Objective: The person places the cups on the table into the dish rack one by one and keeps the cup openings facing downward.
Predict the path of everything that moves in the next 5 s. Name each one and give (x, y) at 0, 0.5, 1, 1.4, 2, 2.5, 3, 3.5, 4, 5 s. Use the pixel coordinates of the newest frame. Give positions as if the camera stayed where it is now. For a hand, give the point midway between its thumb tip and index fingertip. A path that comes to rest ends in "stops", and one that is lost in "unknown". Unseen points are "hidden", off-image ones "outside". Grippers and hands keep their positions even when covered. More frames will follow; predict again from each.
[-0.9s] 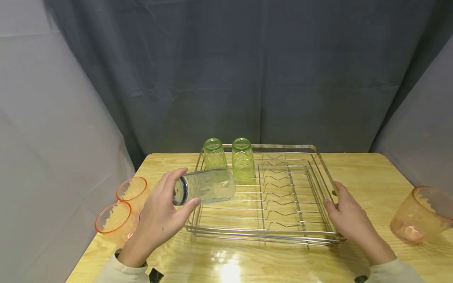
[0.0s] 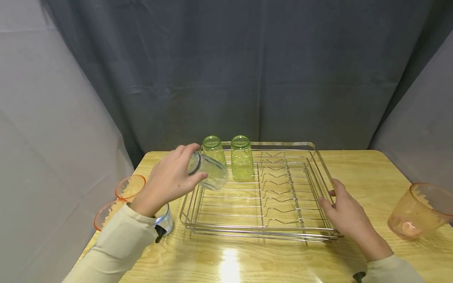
left hand: (210, 159) (215, 157) (220, 161) (220, 163) (222, 161) (221, 159) (213, 155) (202, 172) (199, 183) (200, 187)

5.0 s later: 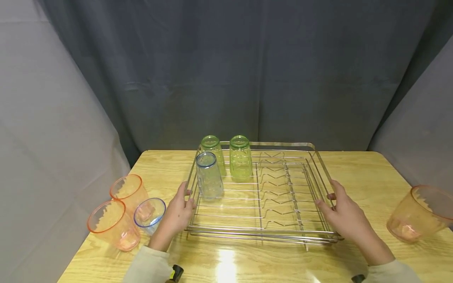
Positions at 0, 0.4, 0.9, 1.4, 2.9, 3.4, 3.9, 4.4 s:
right hand: (327, 186) (327, 186) (327, 186) (338, 188) (426, 178) (419, 183) (412, 184) (412, 188)

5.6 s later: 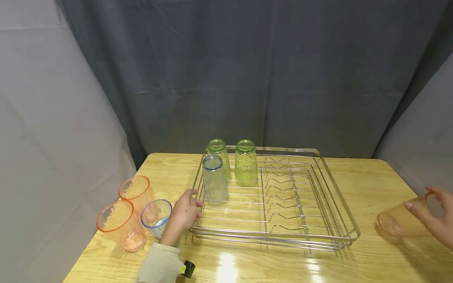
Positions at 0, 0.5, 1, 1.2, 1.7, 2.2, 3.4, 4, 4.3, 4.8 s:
tall orange translucent cup: (412, 218) (402, 209) (391, 200) (386, 195) (364, 194) (343, 194) (295, 203) (288, 202) (280, 205) (269, 208)
left hand: (203, 192) (203, 192) (203, 193) (204, 193) (203, 188) (200, 183) (267, 204) (265, 201) (266, 201) (255, 207)

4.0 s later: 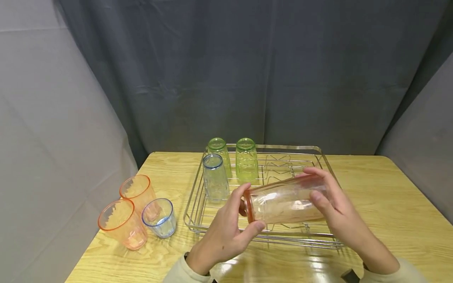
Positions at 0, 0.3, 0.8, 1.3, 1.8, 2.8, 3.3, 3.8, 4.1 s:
tall orange translucent cup: (287, 200) (280, 203) (268, 207) (256, 200) (247, 198) (247, 171) (248, 165) (252, 171) (249, 176)
left hand: (264, 199) (265, 200) (255, 205) (242, 200) (235, 197) (242, 167) (248, 157) (256, 158) (259, 161)
right hand: (309, 178) (305, 180) (304, 180) (325, 186) (331, 188) stops

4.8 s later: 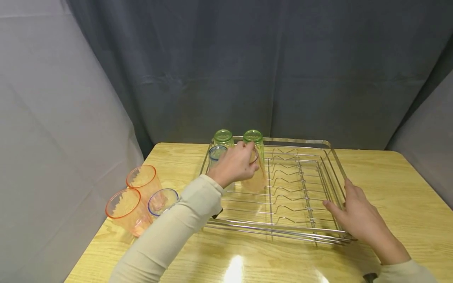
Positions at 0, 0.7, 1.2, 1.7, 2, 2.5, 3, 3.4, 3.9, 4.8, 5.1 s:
left hand: (262, 156) (263, 157) (263, 156) (263, 156) (264, 155) (260, 150) (233, 150) (189, 164) (158, 183) (135, 193) (138, 194)

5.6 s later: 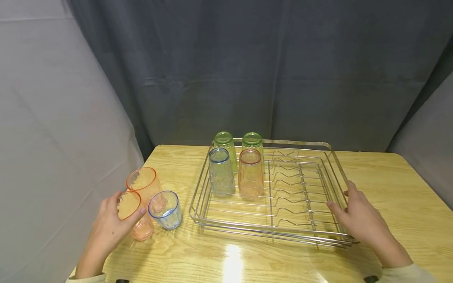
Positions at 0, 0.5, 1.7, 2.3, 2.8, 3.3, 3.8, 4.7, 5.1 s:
tall orange translucent cup: (134, 215) (132, 222) (166, 198) (225, 196) (250, 193) (263, 197) (275, 195) (284, 195) (276, 197)
left hand: (143, 198) (139, 200) (163, 173) (223, 173) (244, 170) (243, 172) (225, 174) (207, 180) (206, 182)
right hand: (341, 188) (342, 187) (341, 188) (343, 187) (320, 187) (287, 204) (298, 201) (305, 196) (296, 194)

